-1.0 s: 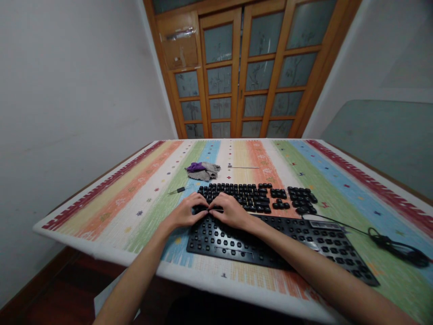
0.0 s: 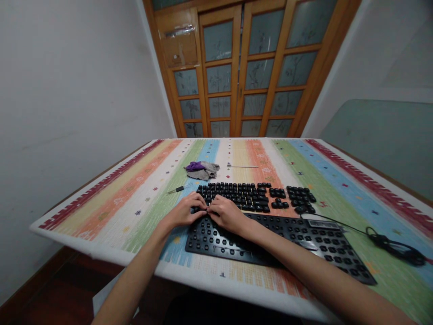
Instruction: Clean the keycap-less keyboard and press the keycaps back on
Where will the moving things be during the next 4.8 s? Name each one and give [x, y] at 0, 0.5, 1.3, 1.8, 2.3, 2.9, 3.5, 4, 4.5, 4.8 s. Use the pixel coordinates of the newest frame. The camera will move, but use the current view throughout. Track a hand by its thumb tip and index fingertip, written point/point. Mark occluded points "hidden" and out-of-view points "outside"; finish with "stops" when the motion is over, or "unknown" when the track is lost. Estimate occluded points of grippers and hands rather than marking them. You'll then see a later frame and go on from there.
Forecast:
black keycap: [210, 184] [210, 184] [210, 184] [209, 183] [208, 183] [210, 187] [213, 202] [212, 211] stops
left hand: [206, 212]/[206, 214] [208, 213]/[208, 214] [207, 212]/[208, 211] [208, 183]/[210, 183] [209, 184]/[210, 186] [211, 187]/[212, 189] [213, 205]/[213, 206] [213, 213]/[214, 211] stops
right hand: [207, 213]/[210, 218] [209, 212]/[208, 216] [211, 214]/[208, 217] [224, 193]/[222, 195] [226, 192]/[225, 195] [218, 195]/[216, 188] [215, 207]/[213, 205] [214, 214]/[214, 212] stops

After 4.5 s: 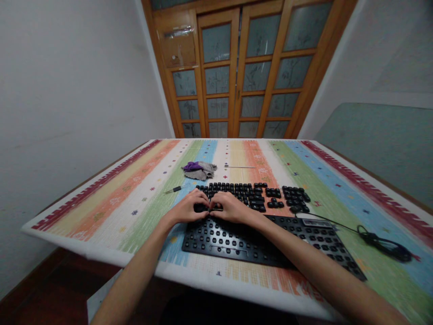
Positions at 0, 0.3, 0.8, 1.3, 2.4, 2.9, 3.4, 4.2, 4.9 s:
black keycap: hidden hidden hidden [211, 184] [211, 184] [211, 184] [211, 184] [211, 185] [214, 207]
left hand: [208, 212]/[210, 211] [208, 212]/[210, 211] [207, 212]/[209, 211] [207, 213]/[209, 212] [207, 214]/[208, 214] [209, 212]/[209, 210] [210, 183]/[210, 184] [210, 184]/[209, 185] [214, 211]/[215, 209]
right hand: [212, 214]/[210, 212] [213, 213]/[210, 213] [213, 213]/[210, 214] [213, 213]/[210, 214] [211, 213]/[211, 217] [212, 212]/[211, 214] [223, 197]/[222, 201] [220, 196]/[217, 189] [216, 211]/[215, 210]

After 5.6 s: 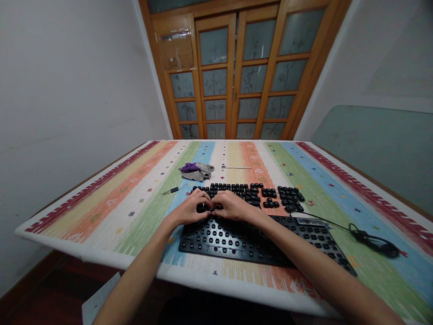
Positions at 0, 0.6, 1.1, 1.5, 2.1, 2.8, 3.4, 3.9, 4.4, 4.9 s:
black keycap: [212, 185] [212, 185] [212, 185] [212, 185] [212, 185] [212, 185] [214, 192] [215, 207] [218, 212] [217, 214]
left hand: [210, 213]/[212, 212] [210, 214]/[212, 213] [209, 215]/[210, 215] [209, 216]/[210, 215] [208, 184]/[210, 183] [211, 184]/[210, 186] [216, 197]/[212, 199] [217, 213]/[216, 210] stops
right hand: [213, 214]/[213, 212] [212, 215]/[212, 214] [213, 214]/[213, 217] [215, 215]/[213, 218] [229, 197]/[223, 200] [230, 197]/[225, 200] [219, 202]/[214, 199] [219, 209]/[215, 210] [219, 214]/[219, 215] [219, 214]/[220, 217]

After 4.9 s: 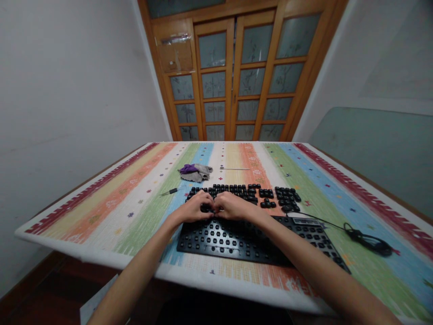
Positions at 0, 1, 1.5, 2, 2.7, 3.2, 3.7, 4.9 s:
black keycap: [214, 186] [214, 186] [214, 185] [218, 188] [223, 211] stops
left hand: [213, 216]/[214, 213] [214, 185]/[216, 186] [215, 185]/[214, 187] [217, 190]/[217, 191] [223, 214]/[223, 212] [221, 215]/[222, 214] [220, 215]/[222, 215] [218, 185]/[218, 187]
right hand: [217, 214]/[218, 217] [228, 201]/[226, 203] [231, 197]/[230, 200] [224, 194]/[220, 189] [226, 213]/[224, 213] [224, 214]/[222, 215] [223, 215]/[223, 218] [240, 196]/[236, 202]

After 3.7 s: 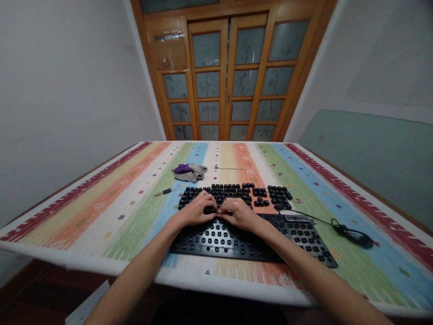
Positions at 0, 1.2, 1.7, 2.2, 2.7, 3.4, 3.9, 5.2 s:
black keycap: [214, 186] [212, 184] [215, 180] [224, 200] [224, 211] [224, 212] stops
left hand: [215, 215]/[217, 215] [213, 185]/[213, 187] [213, 181]/[213, 182] [224, 202]/[224, 202] [223, 216]/[223, 214] [223, 216]/[224, 215] [222, 216]/[224, 215] [217, 185]/[216, 188]
right hand: [218, 215]/[218, 218] [235, 196]/[230, 202] [233, 196]/[227, 194] [227, 205]/[224, 201] [228, 216]/[224, 213] [228, 215]/[225, 213] [227, 215]/[226, 216] [235, 197]/[232, 200]

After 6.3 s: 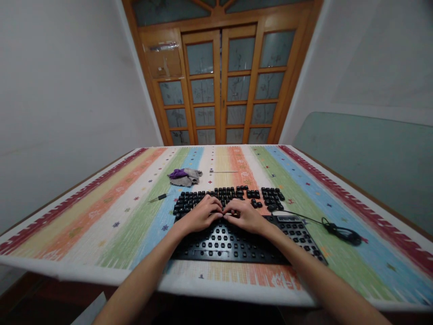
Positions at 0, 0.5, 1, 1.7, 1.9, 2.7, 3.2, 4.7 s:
black keycap: [216, 189] [216, 189] [216, 189] [216, 189] [216, 189] [216, 189] [214, 189] [229, 215]
left hand: [223, 216]/[223, 217] [221, 219]/[223, 218] [221, 221]/[223, 219] [222, 219]/[223, 219] [221, 220]/[222, 219] [216, 188]/[216, 189] [215, 189]/[214, 191] [227, 220]/[228, 217]
right hand: [225, 216]/[223, 216] [225, 216]/[223, 217] [225, 218]/[222, 219] [225, 217]/[222, 220] [226, 217]/[222, 218] [235, 202]/[233, 205] [235, 201]/[235, 204] [233, 218]/[229, 218]

